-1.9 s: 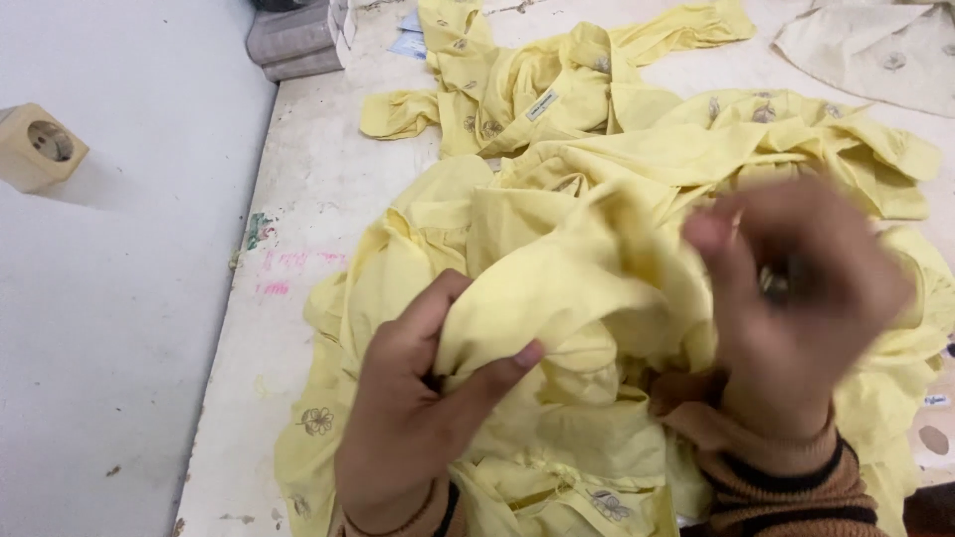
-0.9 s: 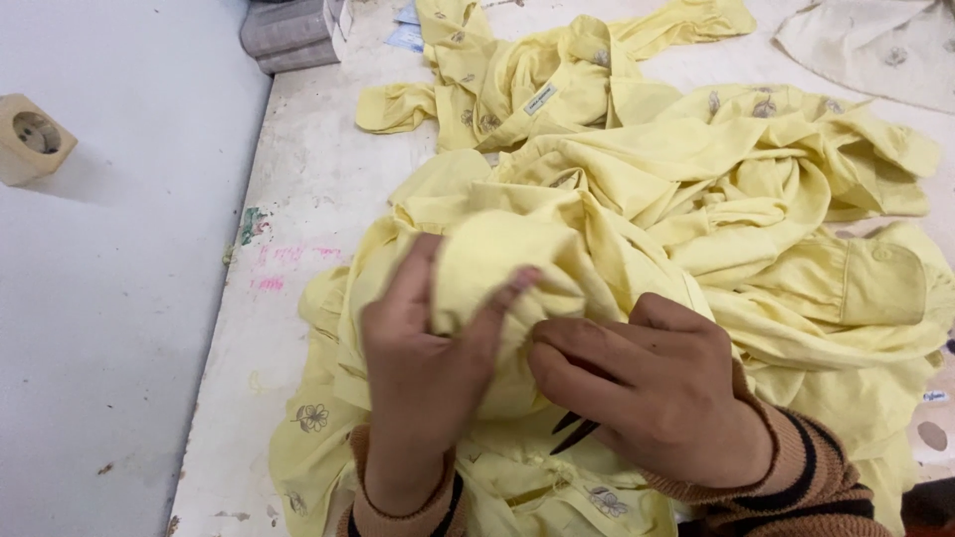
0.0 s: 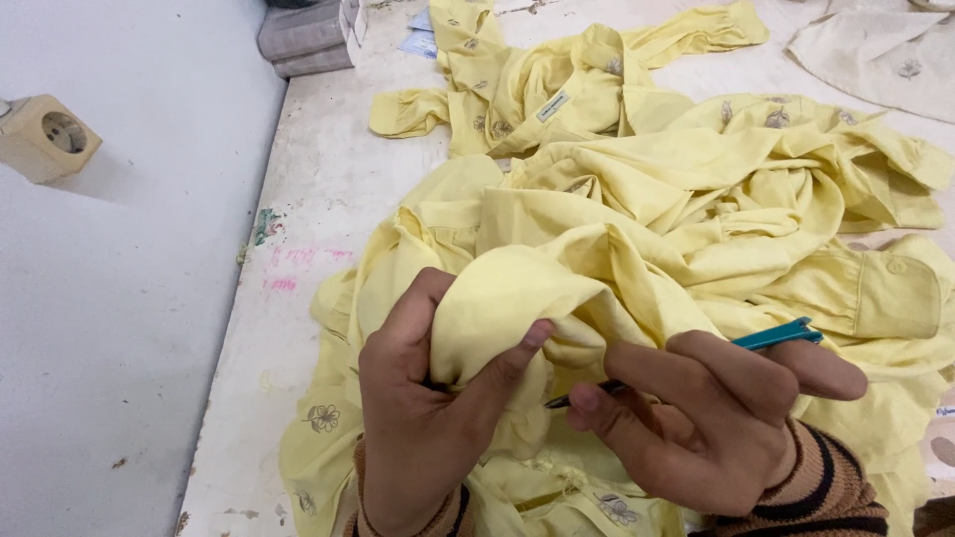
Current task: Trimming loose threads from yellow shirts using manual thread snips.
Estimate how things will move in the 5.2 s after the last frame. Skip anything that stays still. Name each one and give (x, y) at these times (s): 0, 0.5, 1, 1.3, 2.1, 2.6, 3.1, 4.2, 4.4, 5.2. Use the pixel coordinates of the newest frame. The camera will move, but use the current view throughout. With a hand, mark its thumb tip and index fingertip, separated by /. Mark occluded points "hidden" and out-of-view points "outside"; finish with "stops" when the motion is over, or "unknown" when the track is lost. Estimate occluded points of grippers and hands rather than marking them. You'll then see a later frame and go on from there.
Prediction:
yellow embroidered shirt: (560, 306) (536, 347) (541, 336) (631, 319) (630, 312) (602, 310) (595, 310) (543, 306) (548, 301) (565, 303)
teal thread snips: (694, 362) (650, 258) (734, 295) (773, 189) (764, 397) (756, 449) hidden (759, 383) (761, 383) (776, 381)
left hand: (548, 332)/(501, 317) (395, 420)/(465, 323) (350, 287)/(358, 234) (572, 305)/(596, 299) (551, 296)/(548, 353) (522, 254)/(548, 295) (521, 248)/(547, 288) (461, 234)/(457, 250) (448, 254)/(489, 254) (486, 279)/(520, 282)
right hand: (602, 377)/(598, 402) (595, 298)/(611, 266) (679, 306)/(628, 269) (688, 216)/(683, 224) (700, 434)/(675, 432) (655, 474)/(617, 444) (624, 502)/(634, 474) (749, 500)/(686, 430) (733, 451)/(736, 353) (711, 466)/(613, 434)

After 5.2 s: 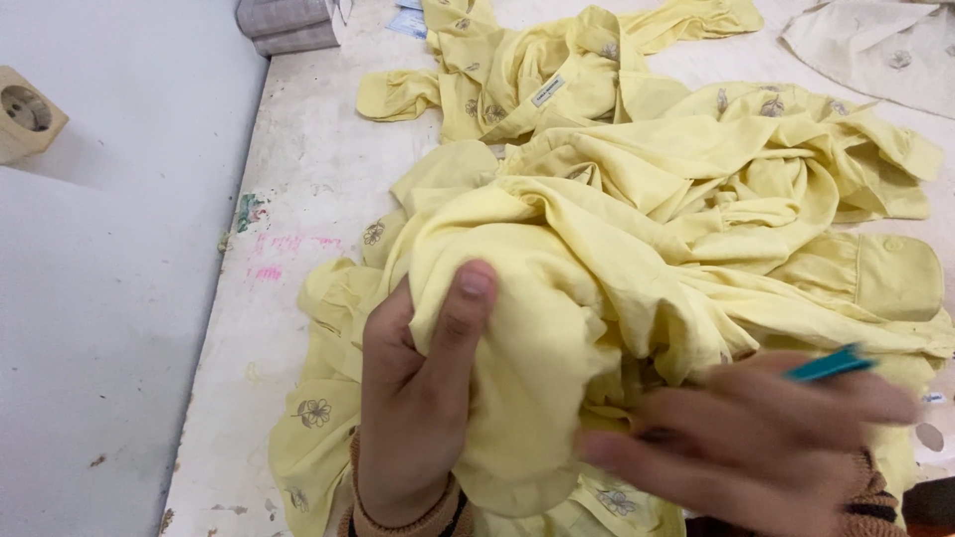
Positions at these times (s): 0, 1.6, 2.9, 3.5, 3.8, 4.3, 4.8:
yellow embroidered shirt: (567, 298) (586, 245) (722, 267) (713, 277) (717, 272) (714, 281) (640, 295)
teal thread snips: (791, 379) (804, 133) hidden (783, 498) (796, 457) (819, 380) (713, 333)
left hand: (483, 274)/(517, 276) (423, 302)/(439, 296) (602, 334)/(585, 340) (630, 352)/(579, 335) (555, 326)/(510, 302) (619, 358)/(572, 361) (602, 473)/(520, 408)
right hand: (724, 469)/(618, 434) (740, 159)/(769, 92) (715, 478)/(730, 439) (691, 437)/(670, 411) (721, 482)/(727, 495) (704, 378)/(702, 388) (680, 439)/(629, 373)

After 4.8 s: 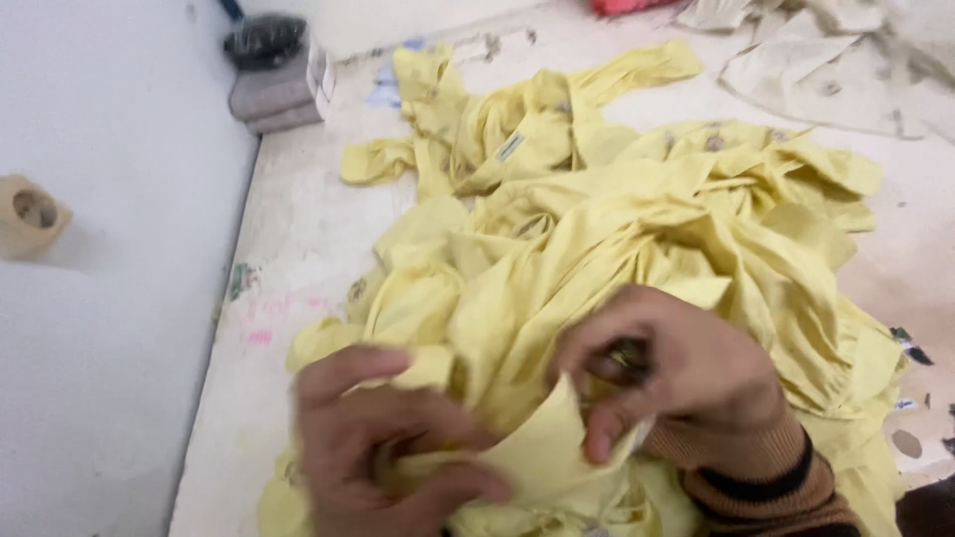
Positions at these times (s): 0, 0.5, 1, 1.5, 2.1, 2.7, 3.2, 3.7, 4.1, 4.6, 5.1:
yellow embroidered shirt: (560, 328) (586, 322) (547, 338) (588, 438) (558, 361) (584, 347) (585, 376) (587, 386) (566, 408) (586, 400) (592, 386)
teal thread snips: (627, 358) (721, 436) (769, 372) (795, 337) (630, 229) (740, 275) (746, 346) (726, 348) (640, 343) (694, 370) (752, 413)
left hand: (527, 486)/(454, 432) (514, 406)/(497, 422) (443, 443)/(439, 430) (358, 481)/(335, 528) (532, 312)/(533, 328) (560, 308)/(548, 265) (565, 362)/(510, 357) (581, 380)/(535, 370) (579, 393)/(546, 372) (573, 375)/(524, 364) (547, 366)/(493, 378)
right hand: (602, 455)/(561, 398) (620, 418)/(590, 402) (675, 215)/(652, 153) (720, 275)/(694, 253) (583, 250)/(560, 240) (658, 248)/(661, 257) (617, 381)/(626, 309) (651, 388)/(666, 312) (591, 373)/(625, 303) (592, 392)/(628, 342) (768, 442)/(694, 414)

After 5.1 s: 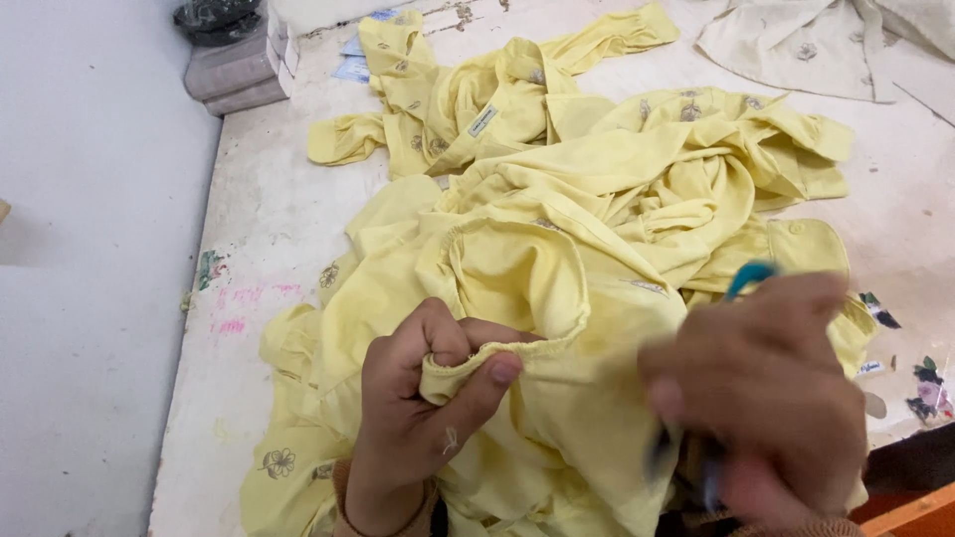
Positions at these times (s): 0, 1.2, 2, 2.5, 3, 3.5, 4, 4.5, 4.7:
yellow embroidered shirt: (552, 380) (510, 374) (524, 362) (514, 388) (439, 393) (481, 405) (523, 376) (492, 394) (485, 393)
teal thread snips: (709, 403) (639, 450) (569, 317) (642, 395) (719, 199) (517, 361) (596, 447) (617, 405) (597, 415)
left hand: (506, 363)/(449, 380) (485, 437)/(465, 467) (465, 301)/(434, 215) (492, 355)/(487, 324) (30, 441)/(88, 442) (355, 429)/(409, 416) (479, 404)/(504, 434) (415, 440)/(452, 482) (427, 442)/(455, 485)
right hand: (724, 433)/(652, 405) (584, 410)/(603, 413) (523, 269)/(537, 274) (540, 443)/(578, 371) (698, 195)/(668, 161) (472, 365)/(493, 318) (562, 393)/(567, 355) (532, 457)/(533, 424) (539, 442)/(521, 432)

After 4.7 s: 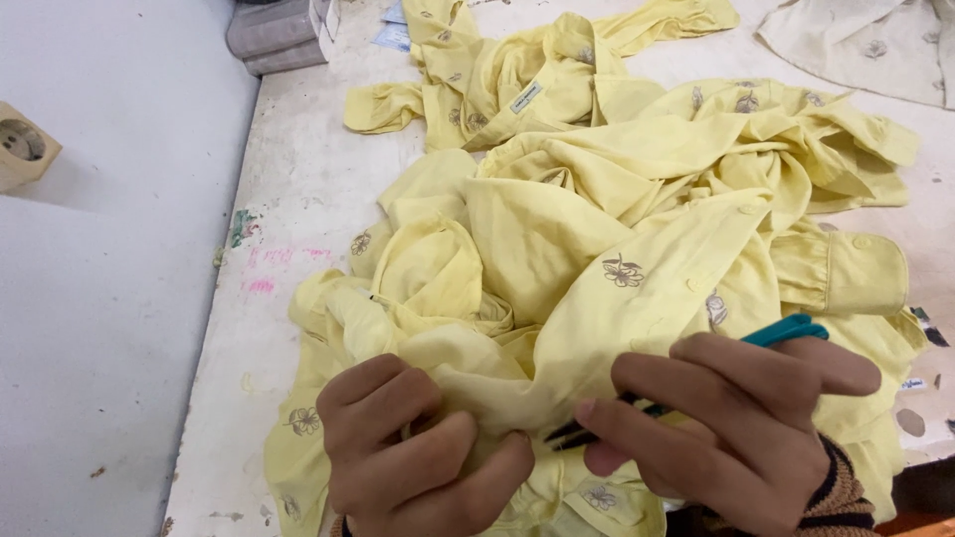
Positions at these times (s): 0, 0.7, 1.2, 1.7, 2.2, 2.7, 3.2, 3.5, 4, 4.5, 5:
yellow embroidered shirt: (560, 358) (563, 364) (588, 399) (580, 391) (579, 404) (561, 400) (572, 384) (577, 391) (548, 346) (589, 376) (565, 410)
teal thread snips: (671, 391) (654, 425) (724, 431) (695, 401) (694, 436) (684, 416) (694, 411) (716, 434) (649, 432) (741, 373) (730, 410)
left hand: (499, 400)/(523, 445) (538, 338)/(537, 350) (552, 418)/(545, 399) (573, 394)/(556, 399) (564, 405)/(533, 423) (517, 387)/(490, 404) (518, 410)/(522, 448) (517, 392)/(509, 442) (542, 344)/(438, 307) (597, 376)/(595, 282) (520, 354)/(562, 367)
right hand: (611, 412)/(586, 402) (616, 335)/(605, 331) (643, 525)/(632, 373) (647, 394)/(629, 385) (560, 480)/(605, 433) (612, 359)/(615, 337) (659, 412)/(621, 396) (648, 456)/(646, 404) (597, 329)/(600, 318) (552, 449)/(583, 458) (638, 427)/(650, 400)

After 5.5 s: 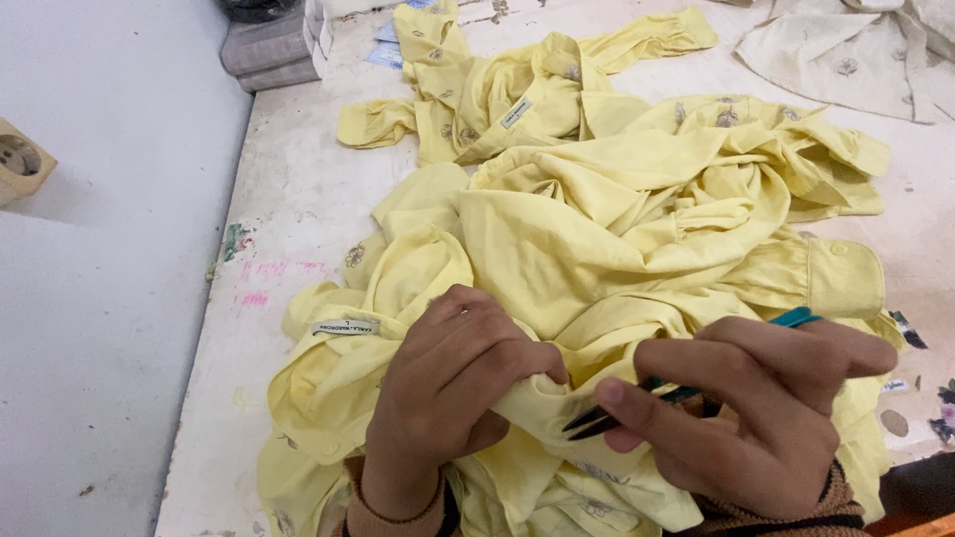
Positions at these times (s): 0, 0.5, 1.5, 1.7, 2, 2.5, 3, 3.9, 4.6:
yellow embroidered shirt: (545, 410) (507, 380) (556, 443) (555, 450) (557, 451) (523, 385) (561, 390) (545, 416) (554, 413)
teal thread snips: (671, 388) (658, 366) (673, 394) (672, 389) (690, 394) (674, 363) (696, 429) (693, 423) (681, 431)
left hand: (504, 380)/(549, 369) (350, 332)/(396, 280) (544, 406)/(559, 381) (544, 408)/(559, 389) (553, 409)/(554, 395) (419, 368)/(397, 378) (502, 429)/(491, 424) (501, 354)/(534, 358) (537, 364)/(522, 320)
right hand: (639, 380)/(598, 384) (620, 303)/(617, 291) (652, 426)/(613, 362) (643, 406)/(612, 362) (624, 401)/(615, 370) (611, 308)/(621, 305) (683, 445)/(629, 367) (619, 355)/(584, 372) (569, 376)/(575, 352)

